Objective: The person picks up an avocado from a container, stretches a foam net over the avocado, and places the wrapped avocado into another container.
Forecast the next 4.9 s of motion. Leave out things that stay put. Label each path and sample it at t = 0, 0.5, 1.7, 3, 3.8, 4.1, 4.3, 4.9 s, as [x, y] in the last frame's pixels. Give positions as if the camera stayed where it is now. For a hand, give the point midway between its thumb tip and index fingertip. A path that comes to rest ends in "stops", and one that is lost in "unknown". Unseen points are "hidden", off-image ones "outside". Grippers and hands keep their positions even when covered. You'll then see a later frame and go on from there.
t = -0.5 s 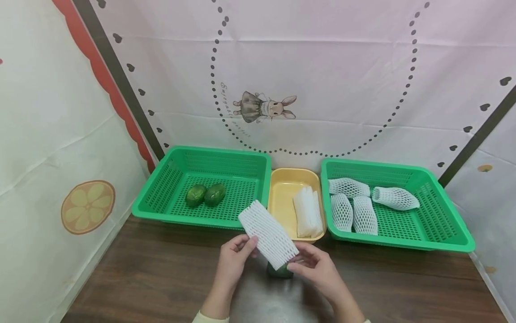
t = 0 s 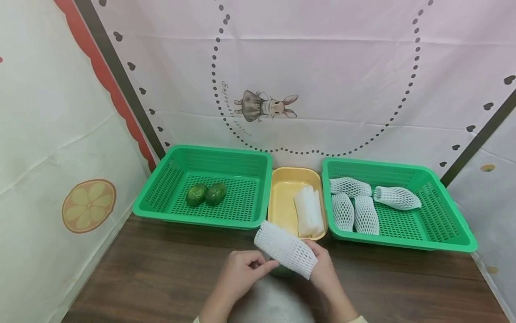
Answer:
green avocado: [281, 271] hidden [282, 263] [310, 252] [315, 242] [315, 237] [312, 240] [308, 240]
white foam net sleeve: [285, 249] [286, 268] [260, 252] [278, 252] [281, 242] [286, 237] [288, 238] [290, 241]
left hand: [266, 265] [273, 266] [240, 254] [263, 253] [265, 244] [269, 238] [271, 237] [280, 239]
right hand: [281, 246] [278, 259] [274, 260] [301, 249] [307, 238] [307, 233] [307, 236] [302, 236]

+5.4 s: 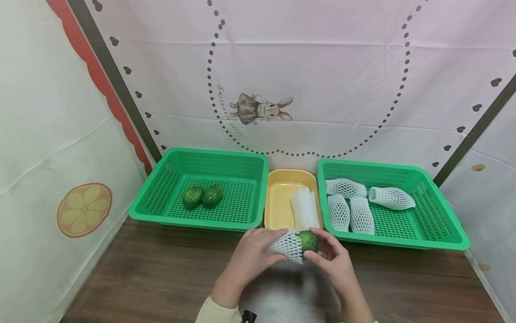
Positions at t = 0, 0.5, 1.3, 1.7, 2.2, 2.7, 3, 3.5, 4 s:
green avocado: [302, 244] [296, 245] [283, 253] [285, 257] [288, 259] [278, 253] [282, 255] [320, 230] [386, 194]
white foam net sleeve: [285, 246] [283, 246] [280, 253] [284, 258] [287, 260] [279, 255] [282, 255] [320, 230] [387, 189]
left hand: [277, 243] [278, 245] [282, 247] [286, 250] [289, 252] [275, 230] [269, 224] [253, 216] [247, 224]
right hand: [298, 237] [295, 241] [285, 251] [282, 255] [279, 257] [298, 236] [278, 245] [312, 226] [382, 186]

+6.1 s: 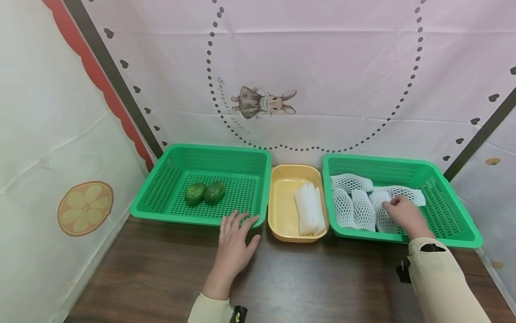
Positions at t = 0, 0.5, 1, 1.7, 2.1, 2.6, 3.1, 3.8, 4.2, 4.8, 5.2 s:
green avocado: [195, 194] [195, 194] [195, 194] [195, 194] [195, 194] [195, 194] [197, 192] [196, 192] [190, 179] [216, 179] [239, 225]
left hand: [249, 225] [249, 225] [249, 225] [248, 224] [210, 181] [193, 182] [192, 186] [190, 188] [186, 175] [209, 172] [233, 220]

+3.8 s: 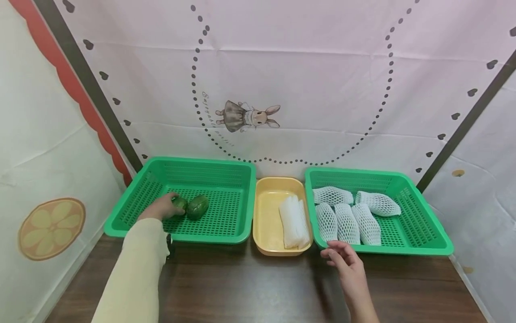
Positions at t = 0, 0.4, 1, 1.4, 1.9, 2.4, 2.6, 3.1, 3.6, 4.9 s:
green avocado: [178, 205] [173, 192] [199, 192] [222, 239] [248, 265] [257, 269] [260, 271] stops
white foam net sleeve: [293, 222] [293, 222] [293, 222] [293, 222] [293, 222] [293, 222] [293, 222] [293, 222] [293, 222] [289, 211]
left hand: [173, 201] [168, 188] [192, 185] [217, 234] [242, 261] [249, 268] stops
right hand: [318, 243] [319, 244] [320, 246] [314, 249] [314, 250] [314, 250] [314, 251] [312, 252] [313, 252] [275, 220]

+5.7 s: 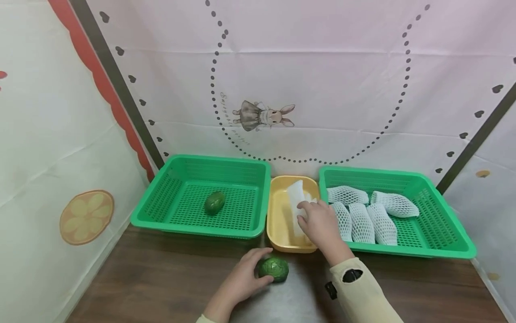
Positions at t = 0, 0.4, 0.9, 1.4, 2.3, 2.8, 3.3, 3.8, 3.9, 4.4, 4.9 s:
green avocado: [273, 269] [273, 269] [277, 272] [281, 276] [276, 271] [274, 268] [294, 256] [311, 239] [312, 239] [305, 248] [296, 255]
white foam net sleeve: [298, 205] [303, 211] [289, 252] [286, 256] [278, 267] [254, 252] [258, 254] [274, 253] [275, 253] [282, 255] [281, 260]
left hand: [263, 261] [266, 255] [275, 255] [270, 255] [256, 263] [238, 256] [243, 255] [259, 254] [261, 254] [271, 253] [276, 256]
right hand: [287, 211] [296, 215] [289, 233] [293, 240] [282, 255] [266, 264] [286, 250] [305, 235] [306, 235] [300, 243] [294, 251]

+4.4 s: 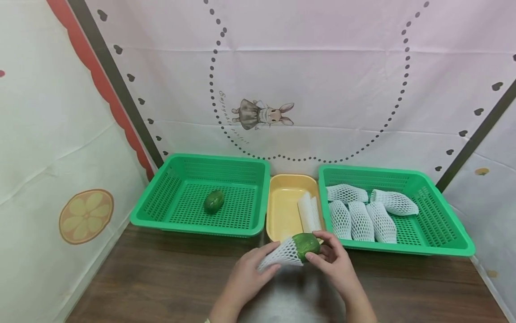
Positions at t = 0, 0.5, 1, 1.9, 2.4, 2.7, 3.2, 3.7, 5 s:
green avocado: [304, 247] [295, 254] [285, 264] [277, 281] [268, 268] [279, 260] [340, 221] [392, 196] [409, 219]
white foam net sleeve: [281, 254] [281, 258] [281, 266] [277, 283] [267, 268] [279, 260] [340, 221] [392, 194] [409, 216]
left hand: [270, 252] [276, 255] [281, 261] [276, 251] [253, 238] [258, 233] [239, 233] [239, 236] [239, 238]
right hand: [300, 242] [294, 249] [287, 258] [273, 266] [268, 255] [277, 247] [337, 215] [389, 194] [403, 214]

